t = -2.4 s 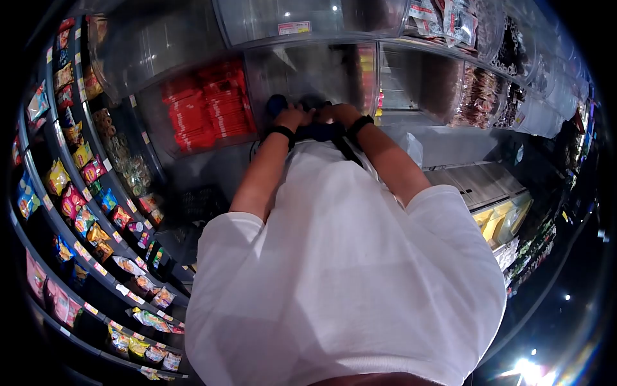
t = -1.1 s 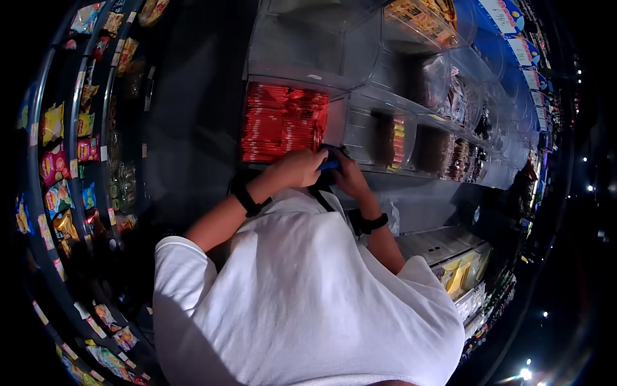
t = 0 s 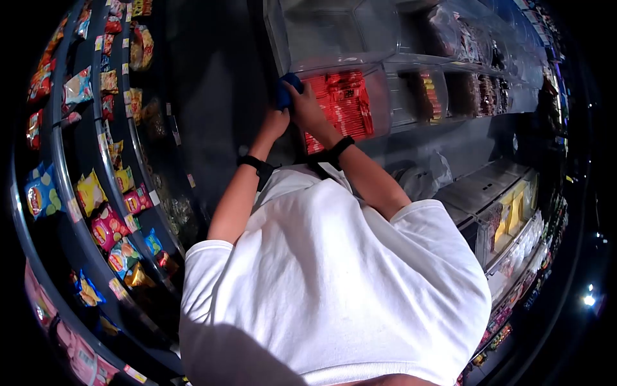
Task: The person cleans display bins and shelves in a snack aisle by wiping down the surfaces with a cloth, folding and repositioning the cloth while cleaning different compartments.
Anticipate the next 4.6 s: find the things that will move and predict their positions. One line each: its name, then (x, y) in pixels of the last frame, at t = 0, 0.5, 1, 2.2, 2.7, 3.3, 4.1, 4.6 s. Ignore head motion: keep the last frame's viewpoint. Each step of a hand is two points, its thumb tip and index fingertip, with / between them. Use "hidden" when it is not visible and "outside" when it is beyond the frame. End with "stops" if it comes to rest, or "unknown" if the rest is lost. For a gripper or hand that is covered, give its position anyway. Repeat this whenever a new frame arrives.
blue cleaning cloth: (286, 90) (302, 141) (286, 102) (265, 0) (279, 13) (328, 13) (339, 23) (309, 15)
left hand: (285, 106)/(283, 96) (288, 153)/(291, 136) (277, 112)/(278, 82) (252, 19)/(262, 7) (248, 0)/outside (271, 19)/(288, 20) (278, 23)/(288, 31) (286, 19)/(285, 20)
right hand: (289, 106)/(286, 80) (296, 160)/(298, 139) (290, 120)/(295, 93) (275, 3)/outside (294, 34)/(305, 23) (356, 24)/(361, 4) (324, 14)/(340, 16) (295, 23)/(297, 18)

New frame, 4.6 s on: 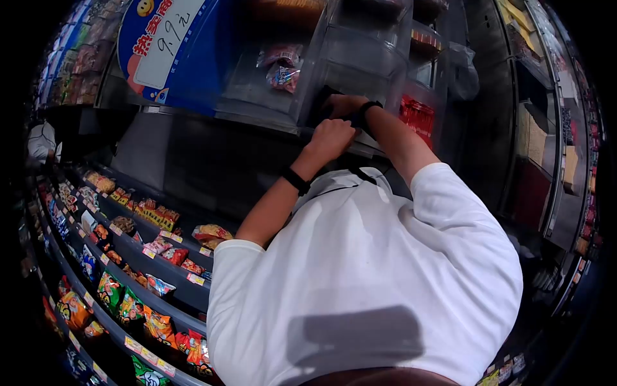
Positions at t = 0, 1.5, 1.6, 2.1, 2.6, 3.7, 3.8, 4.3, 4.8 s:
blue cleaning cloth: (325, 103) (343, 103) (341, 113) (278, 98) (293, 68) (260, 89) (238, 118) (244, 104) (225, 95)
left hand: (347, 137)/(345, 137) (317, 148)/(328, 140) (291, 154)/(303, 141) (211, 70)/(205, 59) (236, 56)/(228, 69) (274, 112)/(221, 65) (270, 125)/(212, 86) (257, 110)/(251, 82) (210, 81)/(212, 81)
right hand: (330, 121)/(320, 114) (338, 126)/(337, 120) (331, 131)/(335, 126) (274, 112)/(280, 98) (292, 57)/(289, 47) (247, 92)/(208, 59) (227, 134)/(182, 98) unknown

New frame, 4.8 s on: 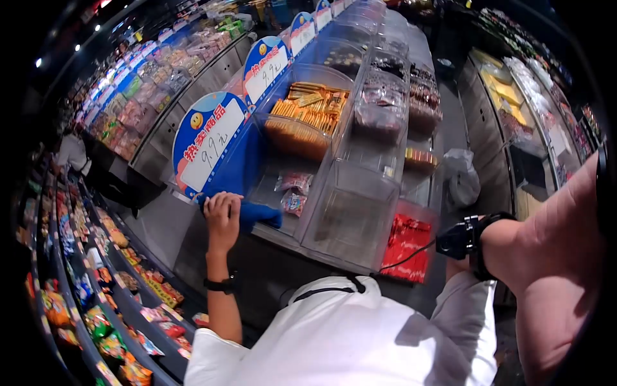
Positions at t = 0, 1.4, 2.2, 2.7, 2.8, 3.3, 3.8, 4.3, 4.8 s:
blue cleaning cloth: (247, 212) (242, 221) (233, 216) (239, 215) (245, 219) (346, 280) (415, 281) (462, 263) (501, 227)
left hand: (237, 200)/(239, 198) (290, 224)/(286, 229) (233, 202)/(230, 208) (246, 199)/(242, 199) (250, 196)/(247, 198) (315, 261)/(322, 264) (417, 268)/(408, 261) (470, 265)/(456, 256) (503, 226)/(494, 224)

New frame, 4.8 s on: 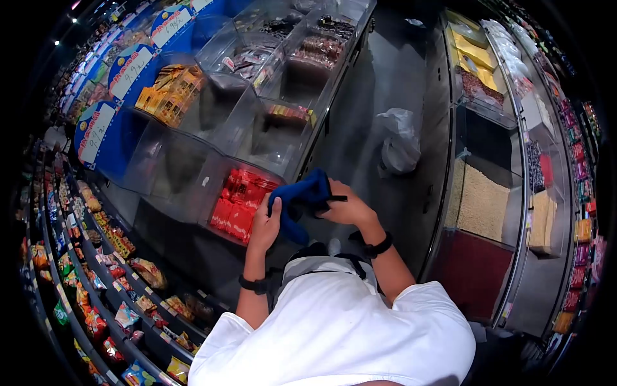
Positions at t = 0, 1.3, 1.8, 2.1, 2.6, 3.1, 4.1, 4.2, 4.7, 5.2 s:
blue cleaning cloth: (300, 200) (216, 122) (253, 76) (236, 69) (245, 80) (223, 121) (229, 132) (227, 136) (185, 110) (180, 134)
left hand: (278, 198)/(280, 194) (227, 131)/(211, 128) (256, 93)/(242, 89) (236, 79)/(235, 78) (249, 89)/(241, 85) (230, 131)/(218, 127) (241, 153)/(222, 150) (241, 158)/(227, 158) (216, 130)/(192, 143) (207, 146)/(184, 150)
right hand: (316, 211)/(316, 195) (227, 111)/(226, 103) (258, 68)/(257, 64) (247, 60)/(241, 51) (257, 84)/(252, 75) (241, 120)/(236, 118) (238, 115)/(233, 112) (231, 119)/(228, 116) (188, 83)/(180, 86) (200, 143)/(184, 142)

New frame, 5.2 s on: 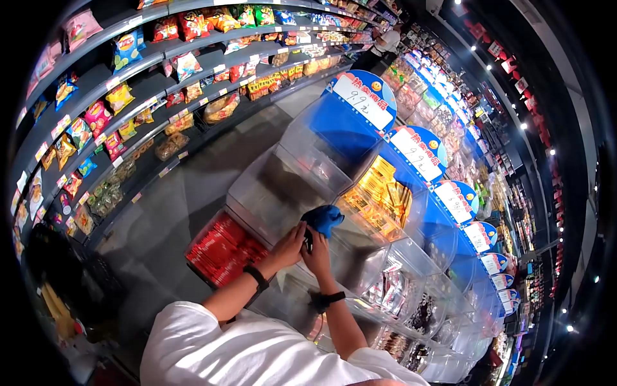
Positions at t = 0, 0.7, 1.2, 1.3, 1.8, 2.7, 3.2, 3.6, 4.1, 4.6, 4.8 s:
blue cleaning cloth: (322, 221) (326, 219) (331, 212) (329, 212) (332, 213) (310, 256) (226, 241) (126, 254) (126, 164) (193, 109) (224, 76)
left hand: (300, 247)/(302, 222) (305, 238)/(306, 229) (325, 232)/(317, 214) (324, 234)/(315, 217) (317, 235)/(318, 231) (299, 279)/(303, 229) (111, 274)/(112, 245) (121, 257)/(129, 232) (111, 179)/(131, 151) (177, 117)/(194, 94) (209, 76)/(226, 61)
right hand: (303, 245)/(309, 226) (309, 239)/(315, 228) (327, 218)/(325, 222) (325, 220)/(320, 225) (316, 212)/(319, 217) (305, 264)/(313, 272) (218, 233)/(221, 244) (114, 251)/(136, 259) (116, 169)/(123, 162) (214, 108)/(216, 116) (234, 82)/(232, 85)

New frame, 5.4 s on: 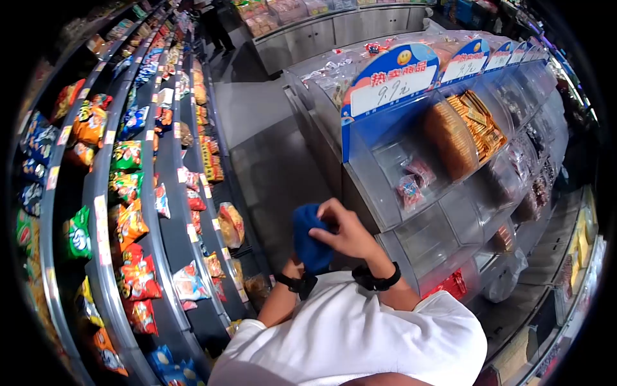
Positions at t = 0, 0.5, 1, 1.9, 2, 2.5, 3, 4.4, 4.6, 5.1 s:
blue cleaning cloth: (312, 236) (311, 120) (304, 102) (283, 64) (285, 64) (283, 67) (277, 62) (247, 33) (247, 30) (242, 14)
left hand: (320, 224)/(333, 213) (305, 123)/(315, 122) (303, 116)/(305, 107) (276, 76)/(280, 71) (277, 78)/(280, 74) (276, 73)/(279, 65) (272, 65)/(275, 61) (246, 31)/(247, 39) (243, 31)/(246, 32) (240, 21)/(240, 14)
right hand: (314, 233)/(322, 217) (308, 151)/(311, 125) (285, 117)/(289, 96) (281, 68)/(282, 57) (282, 68)/(282, 57) (286, 71)/(288, 64) (279, 64)/(281, 61) (245, 34)/(251, 31) (245, 29)/(249, 27) (242, 19)/(243, 16)

